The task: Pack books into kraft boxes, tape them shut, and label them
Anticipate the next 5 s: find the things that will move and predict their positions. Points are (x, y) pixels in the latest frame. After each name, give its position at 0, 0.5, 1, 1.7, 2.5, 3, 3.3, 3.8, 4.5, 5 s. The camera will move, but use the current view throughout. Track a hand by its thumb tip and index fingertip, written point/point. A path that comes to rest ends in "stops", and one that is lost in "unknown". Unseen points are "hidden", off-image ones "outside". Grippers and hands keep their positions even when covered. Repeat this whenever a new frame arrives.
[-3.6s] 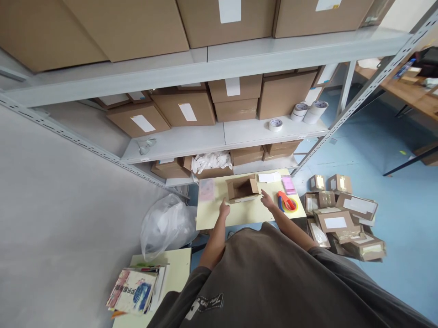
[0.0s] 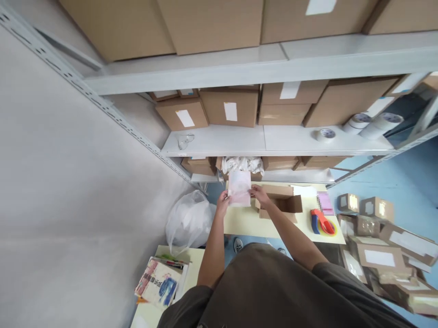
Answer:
orange and blue tape dispenser: (322, 223) (322, 223) (322, 223) (322, 223) (322, 223) (322, 223) (322, 223) (322, 223) (317, 215) (311, 217)
pale pink wrapped book: (240, 187) (286, 197) (280, 196) (272, 201) (275, 205) hidden hidden hidden hidden hidden
left hand: (233, 195)/(231, 190) (280, 205)/(278, 198) (284, 212)/(286, 203) (257, 202)/(255, 193) (263, 214)/(264, 206) (264, 207)/(260, 188) (264, 211)/(266, 187) (264, 207)/(265, 194) (262, 208)/(264, 198) (262, 213)/(264, 203)
right hand: (248, 190)/(248, 189) (291, 199)/(289, 199) unknown

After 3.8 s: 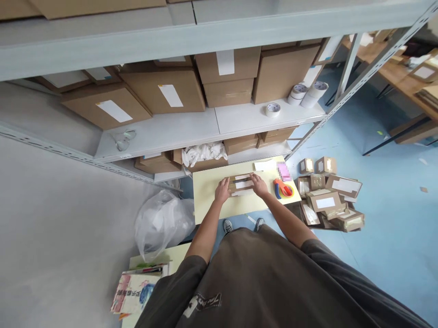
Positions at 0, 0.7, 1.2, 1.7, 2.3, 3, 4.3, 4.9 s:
orange and blue tape dispenser: (283, 189) (279, 185) (277, 188) (275, 183) (249, 181) (249, 189) (250, 186) (253, 184)
left hand: (231, 191)/(230, 179) (230, 192)/(231, 183) (231, 197)/(231, 187) (232, 198)/(232, 187) (235, 199)/(235, 187) (237, 199)/(236, 187) (238, 184)/(241, 186) (220, 189)/(222, 191)
right hand: (253, 186)/(250, 175) (281, 187)/(282, 179) (275, 192)/(277, 189) (277, 189)/(279, 184) (254, 189)/(254, 183) (252, 197)/(251, 192) (250, 188)/(254, 187) (251, 188)/(257, 185)

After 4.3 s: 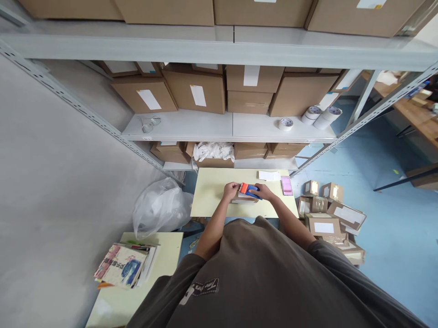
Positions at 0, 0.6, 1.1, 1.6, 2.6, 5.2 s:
orange and blue tape dispenser: (250, 190) (253, 189) (247, 189) (247, 190) (270, 192) (253, 193)
left hand: (239, 185)/(241, 187) (221, 186)/(222, 189) (223, 189)/(223, 192) (226, 189)/(224, 190) unknown
right hand: (249, 191)/(253, 191) (250, 191)/(257, 190) (243, 190)/(251, 189) (243, 190)/(251, 190) (267, 192)/(275, 191) (251, 193)/(259, 191)

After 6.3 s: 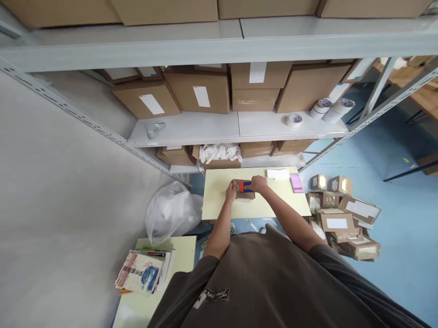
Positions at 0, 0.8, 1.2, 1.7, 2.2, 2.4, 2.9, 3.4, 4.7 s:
small kraft cardboard box: hidden (258, 191) (257, 191) (257, 191) (252, 180) (248, 181) stops
orange and blue tape dispenser: (248, 186) (279, 195) (283, 195) stops
strip of white labels: (278, 174) (278, 174) (278, 174) (278, 174) (278, 174) (278, 174) (278, 174) (275, 171) (268, 174)
right hand: (245, 188)/(252, 183) (279, 194)/(285, 192) (284, 195)/(287, 196) (272, 188)/(270, 187) (258, 199)/(259, 192) (257, 202)/(258, 192) (278, 186)/(280, 177) (277, 182)/(275, 173) (275, 166)/(275, 169)

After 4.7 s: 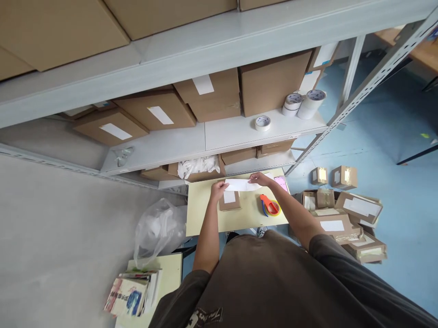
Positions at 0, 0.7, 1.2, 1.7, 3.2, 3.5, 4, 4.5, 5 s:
strip of white labels: (246, 185) (263, 182) (255, 182) stops
single white shipping label: (232, 185) (220, 195) (203, 195) (202, 194) (227, 183) (205, 193) (170, 197) (185, 190) (222, 187)
white label backing paper: hidden hidden hidden hidden (261, 199) (223, 184) (197, 171) hidden hidden
left hand: (230, 183)/(226, 188) (214, 192)/(212, 194) (201, 199)/(204, 197) (201, 201)/(204, 199) (215, 185)/(218, 187) (199, 191)/(202, 192) (169, 200)/(174, 200) (186, 195)/(190, 195) (222, 200)/(221, 196)
right hand: (248, 179)/(250, 181) (238, 186)/(238, 183) (206, 201)/(213, 202) (209, 208)/(213, 208) (265, 197)/(268, 200) (221, 187)/(229, 189) (193, 173)/(198, 173) (199, 185)/(204, 189) (224, 195)/(228, 197)

